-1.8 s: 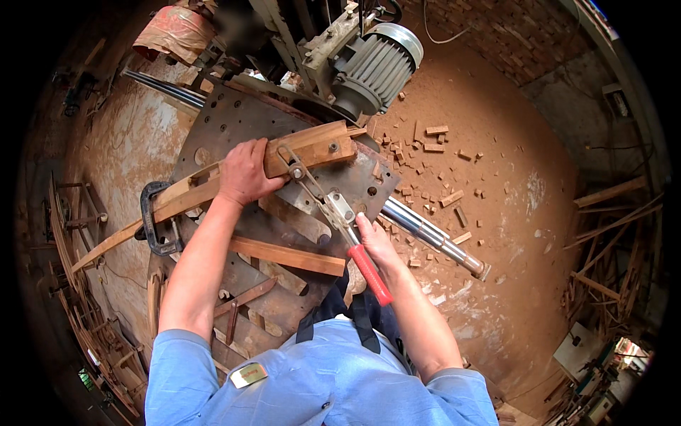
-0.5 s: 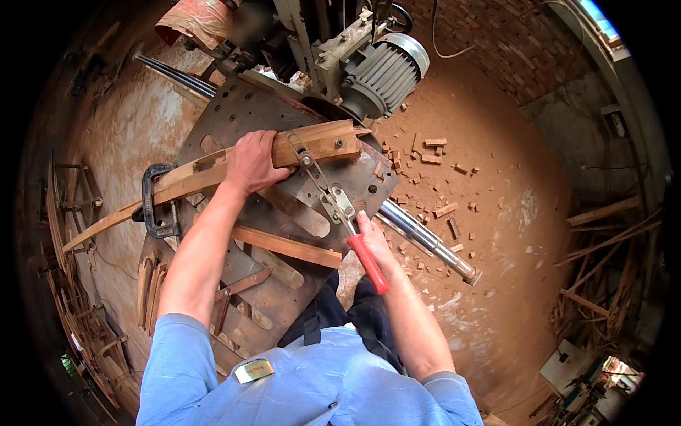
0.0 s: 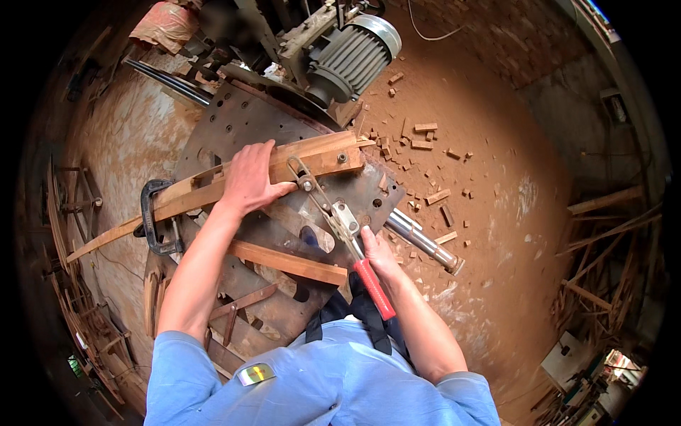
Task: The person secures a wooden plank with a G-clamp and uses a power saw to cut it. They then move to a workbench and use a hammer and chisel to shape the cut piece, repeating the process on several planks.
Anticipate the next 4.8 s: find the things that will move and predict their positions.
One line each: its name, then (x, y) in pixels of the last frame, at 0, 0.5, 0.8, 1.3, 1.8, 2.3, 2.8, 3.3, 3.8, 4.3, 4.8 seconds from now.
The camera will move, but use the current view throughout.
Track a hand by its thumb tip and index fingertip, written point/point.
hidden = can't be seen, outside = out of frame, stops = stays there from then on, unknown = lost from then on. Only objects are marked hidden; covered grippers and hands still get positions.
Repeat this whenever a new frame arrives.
short wooden plank with notched ends: (283, 154) (280, 152) (276, 148) (241, 145) (223, 270) (236, 283) (239, 302) (231, 343) (227, 386) (229, 397) (231, 400)
metal sliding saw table with jig: (271, 236) (263, 238) (267, 234) (263, 222) (262, 228) stops
cigarette: hidden hidden hidden hidden hidden hidden hidden hidden outside (297, 382) (274, 378)
left hand: (285, 181)/(272, 142) (274, 158)/(268, 142) (270, 152)/(271, 139) (222, 172)/(206, 151) (218, 305)/(197, 296) (238, 321)/(227, 309) (247, 338)/(231, 331) (244, 371)/(238, 355) (240, 406)/(237, 393) (233, 410)/(241, 399) (235, 413)/(245, 401)
right hand: (362, 225)/(348, 236) (362, 227)/(348, 232) (361, 226)/(348, 232) (366, 218)/(352, 230) (370, 212)/(361, 225) (412, 279)/(413, 285) (371, 385)/(370, 389) outside outside (301, 385)/(299, 382) (281, 382)/(277, 379)

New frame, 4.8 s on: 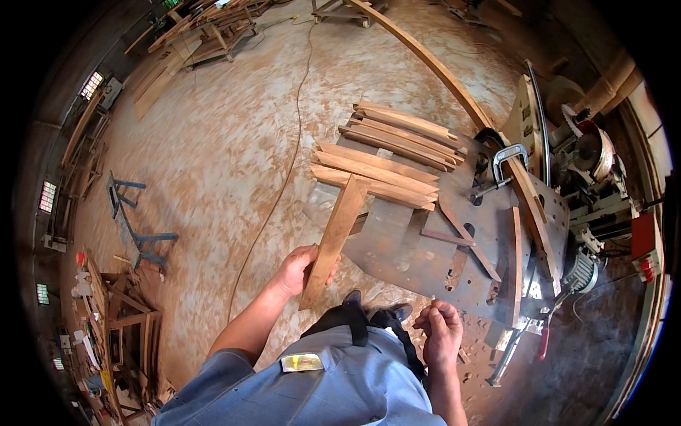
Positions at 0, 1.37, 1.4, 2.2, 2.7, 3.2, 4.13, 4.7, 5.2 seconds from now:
short wooden plank with notched ends: (335, 236) (348, 227) (348, 227) (353, 232) (356, 233) (348, 236) (342, 234) (315, 255) (307, 282)
cigarette: (434, 301) (437, 298) (437, 298) (438, 302) (443, 300) (446, 300) (439, 299) (437, 274) (428, 263)
left hand: (314, 244)/(335, 257) (335, 249)/(330, 240) (335, 249)/(330, 240) (339, 255)/(331, 246) (340, 257)/(333, 248) (336, 254)/(332, 246) (328, 255)/(315, 241) (304, 274)/(292, 260) (302, 305)/(285, 296)
right hand: (434, 309)/(433, 305) (437, 305)/(435, 301) (437, 305)/(435, 301) (439, 308)/(437, 304) (443, 308)/(439, 302) (446, 306)/(442, 303) (439, 305)/(436, 302) (441, 281)/(436, 277) (433, 267)/(427, 261)

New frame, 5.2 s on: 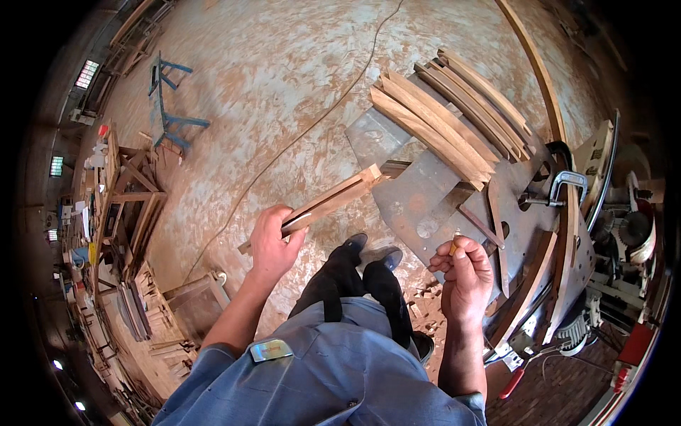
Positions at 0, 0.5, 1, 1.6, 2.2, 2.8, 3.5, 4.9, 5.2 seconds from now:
short wooden plank with notched ends: (319, 207) (321, 205) (218, 203) (178, 216) (151, 203) (150, 239) (353, 375) (380, 243) (377, 272)
cigarette: (455, 243) (462, 231) (106, 233) hidden hidden hidden hidden hidden hidden
left hand: (304, 229)/(289, 213) (318, 225)/(304, 210) (215, 224)/(214, 218) (182, 224)/(180, 225) (154, 207)/(156, 212) (157, 236)/(158, 250) (334, 353)/(361, 360) (361, 281)/(361, 249) (372, 307)/(359, 277)
right hand: (458, 250)/(455, 240) (468, 245)/(465, 231) (88, 240)/(107, 254) (68, 151)/(54, 221) (117, 143)/(122, 157) (156, 205)/(157, 208) (230, 343)/(227, 337) (619, 366)/(620, 364) (624, 358)/(624, 359)

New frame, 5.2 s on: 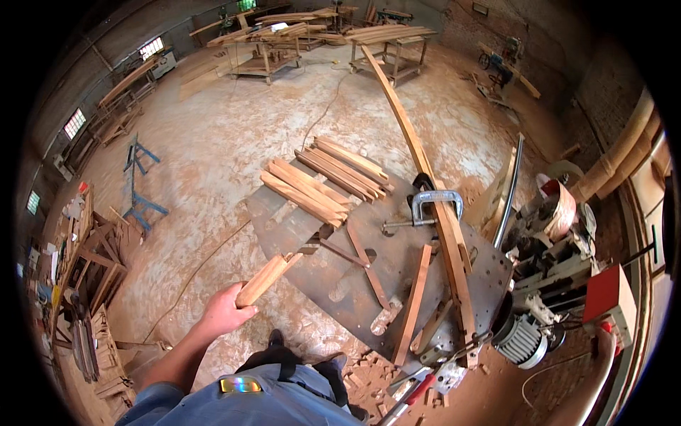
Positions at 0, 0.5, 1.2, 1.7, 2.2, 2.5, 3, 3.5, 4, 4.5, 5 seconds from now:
short wooden plank with notched ends: (259, 283) (237, 281) (147, 270) (130, 245) (128, 238) (112, 212) (96, 193) (95, 193) (98, 200) (96, 210) (99, 211)
wood-handled chisel: hidden hidden hidden hidden hidden hidden hidden hidden (72, 279) (74, 300) (55, 256)
left hand: (256, 311)/(248, 289) (235, 305)/(228, 284) (147, 280)/(142, 275) (131, 241)/(127, 246) (128, 230)/(125, 239) (110, 211)/(112, 216) (90, 197)/(91, 200) (73, 251)/(74, 254) (66, 281)/(67, 283) (71, 301)/(71, 303) (60, 257)/(60, 257)
right hand: (606, 322)/(609, 323) (637, 274)/(639, 270) (99, 182)/(103, 157) (107, 111)/(107, 104) unknown

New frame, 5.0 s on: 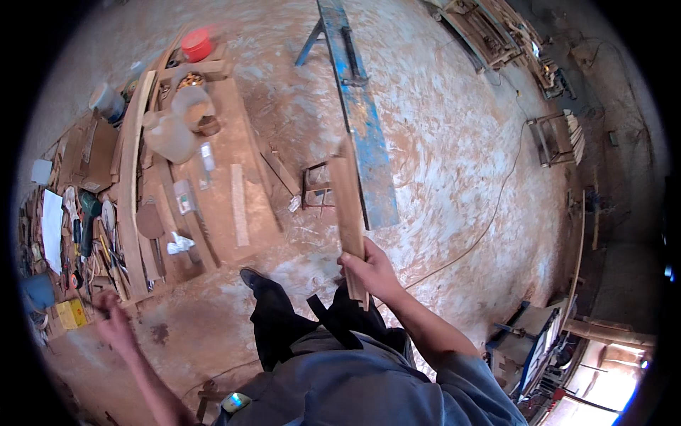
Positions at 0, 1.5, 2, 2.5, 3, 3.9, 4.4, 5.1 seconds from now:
short wooden plank with notched ends: (349, 224) (371, 194) (399, 169) (358, 73) (337, 41) (341, 25) stops
wood-handled chisel: (98, 309) (365, 212) (405, 190) (361, 98) (332, 53) outside (332, 2) (328, 12)
black claw hammer: (352, 59) (352, 59) (347, 64) (410, 68) (461, 87) (426, 65) (415, 54) (406, 56)
left hand: (110, 298)/(110, 294) (375, 204)/(366, 208) (412, 176)/(406, 182) (371, 89)/(361, 90) (339, 50)/(328, 53) outside (340, 1)/(339, 1) (336, 6)/(336, 4)
right hand: (342, 256)/(342, 248) (409, 103)/(402, 96) (348, 74)/(340, 76) (409, 78)/(411, 76) (456, 95)/(462, 100) (421, 72)/(424, 78) (411, 65)/(414, 70) (402, 67)/(405, 74)

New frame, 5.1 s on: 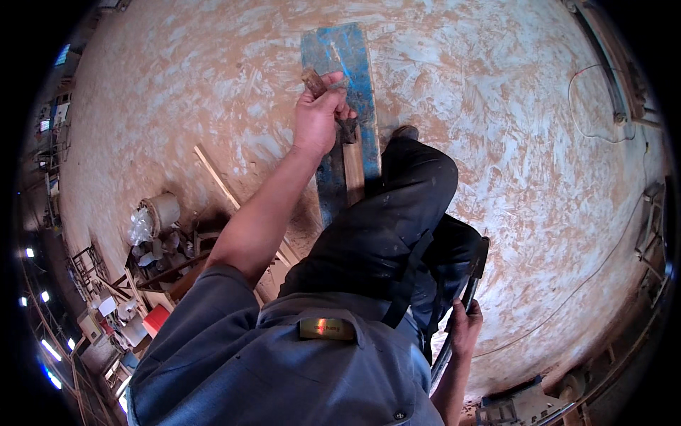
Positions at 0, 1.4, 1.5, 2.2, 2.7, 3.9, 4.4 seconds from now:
wood-handled chisel: (328, 103) (328, 124) (329, 125) (335, 134) (327, 104) stops
black claw hammer: (466, 300) (391, 202) (388, 193) (417, 234) (456, 260) (453, 171) (459, 182)
left hand: (341, 92)/(341, 77) (360, 123)/(364, 112) (361, 126)/(363, 113) (361, 131)/(362, 108) (333, 83)/(328, 68) (328, 69)/(321, 62) (329, 70)/(323, 63)
right hand: (456, 299)/(456, 305) (385, 235)/(404, 200) (378, 232)/(398, 204) (404, 251)/(421, 239) (454, 274)/(449, 284) (460, 208)/(464, 214) (465, 215)/(467, 218)

